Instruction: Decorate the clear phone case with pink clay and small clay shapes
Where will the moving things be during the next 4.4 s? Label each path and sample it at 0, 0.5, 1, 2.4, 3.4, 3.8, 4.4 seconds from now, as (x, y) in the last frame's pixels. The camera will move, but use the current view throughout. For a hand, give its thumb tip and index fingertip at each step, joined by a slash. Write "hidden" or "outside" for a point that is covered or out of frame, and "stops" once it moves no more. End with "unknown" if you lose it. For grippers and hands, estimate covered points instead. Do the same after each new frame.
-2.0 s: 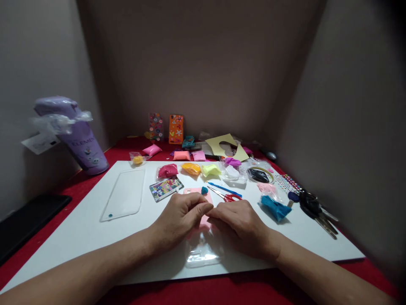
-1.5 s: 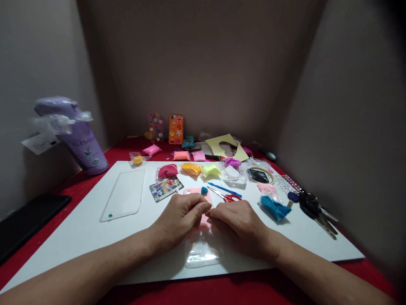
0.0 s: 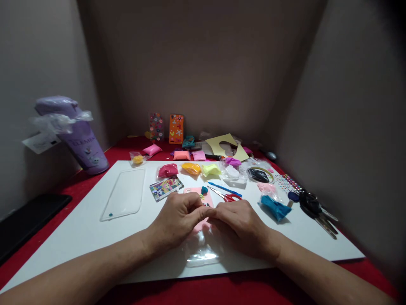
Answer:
left hand: (212, 207)/(199, 222) (210, 203)/(199, 219) (210, 203)/(199, 219) (208, 193)/(209, 201) (217, 203)/(207, 214) (220, 209)/(214, 222) (210, 191)/(206, 206)
right hand: (213, 218)/(210, 221) (213, 219)/(213, 225) (214, 219)/(212, 225) (221, 209)/(213, 207) (219, 212)/(209, 213) (221, 214)/(209, 212) (221, 213)/(208, 194)

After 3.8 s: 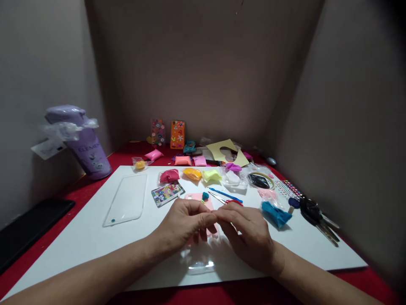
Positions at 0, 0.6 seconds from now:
left hand: (221, 215)/(215, 228) (211, 197)/(207, 212)
right hand: (222, 220)/(210, 218) (222, 219)/(209, 200)

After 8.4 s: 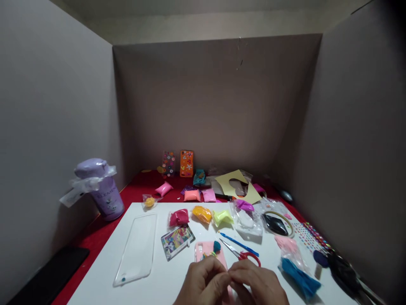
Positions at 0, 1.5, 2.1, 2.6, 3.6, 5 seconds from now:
left hand: (232, 270)/(224, 285) (230, 268)/(228, 281) (235, 281)/(230, 290) (207, 230)/(209, 236) (204, 229)/(210, 230) (233, 275)/(228, 296)

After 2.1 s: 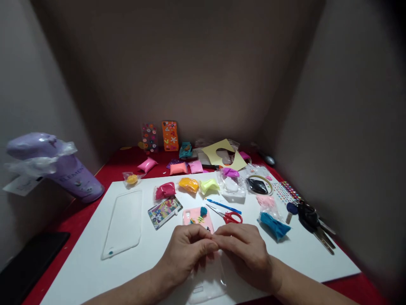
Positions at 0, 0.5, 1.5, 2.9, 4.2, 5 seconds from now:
left hand: (218, 241)/(214, 248) (191, 201)/(194, 206) (189, 200)/(195, 200) (215, 238)/(211, 255) (228, 278)/(218, 282) (219, 246)/(218, 268)
right hand: (221, 244)/(211, 241) (235, 240)/(225, 231) (267, 235)/(265, 241) (223, 246)/(216, 246) (219, 256)/(234, 280) (231, 256)/(229, 272)

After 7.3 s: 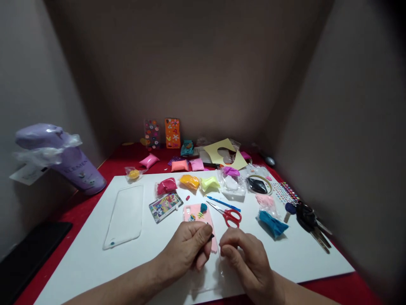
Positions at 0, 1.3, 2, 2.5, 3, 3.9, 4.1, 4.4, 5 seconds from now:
black clay packet: (258, 185) (258, 185) (254, 181) (242, 191) (220, 223) (222, 233) (222, 236) (220, 246) (220, 245)
small black clay piece: (212, 236) hidden (214, 230) (212, 226) (212, 227) hidden hidden hidden hidden
left hand: (213, 222)/(209, 254) (219, 235)/(211, 249) (217, 228)/(211, 236) (209, 228)/(210, 232) (206, 229)/(214, 227) (215, 233)/(216, 239) (217, 236)/(217, 233) (216, 246)/(218, 248) (217, 243)/(219, 243)
right hand: (226, 247)/(221, 253) (221, 244)/(215, 239) (255, 185)/(258, 186) (257, 197)/(248, 191) (236, 229)/(223, 222) (236, 235)/(225, 229) (237, 238)/(225, 232) (235, 246)/(222, 240) (235, 245)/(224, 238)

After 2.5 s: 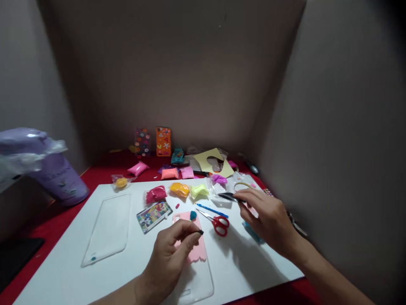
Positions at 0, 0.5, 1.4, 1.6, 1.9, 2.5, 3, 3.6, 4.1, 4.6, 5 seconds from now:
black clay packet: (228, 197) (208, 228) (211, 237) (210, 240) (209, 250) (209, 249) (209, 253) (209, 249) (210, 247) (208, 250) (207, 252)
left hand: (198, 233)/(200, 238) (196, 234)/(203, 232) (204, 238)/(205, 245) (206, 241)/(206, 238) (205, 251)/(207, 254) (206, 248)/(208, 249) (210, 259)/(206, 254) (209, 254)/(207, 251) (212, 247)/(209, 245) (212, 251)/(209, 249) (209, 255)/(210, 252)
right hand: (242, 202)/(234, 197) (224, 233)/(211, 227) (224, 240)/(214, 234) (225, 243)/(214, 236) (223, 250)/(211, 245) (223, 249)/(213, 242) (223, 253)/(212, 246) (222, 248)/(212, 242) (222, 248)/(212, 241) (221, 254)/(211, 245) (222, 254)/(211, 247)

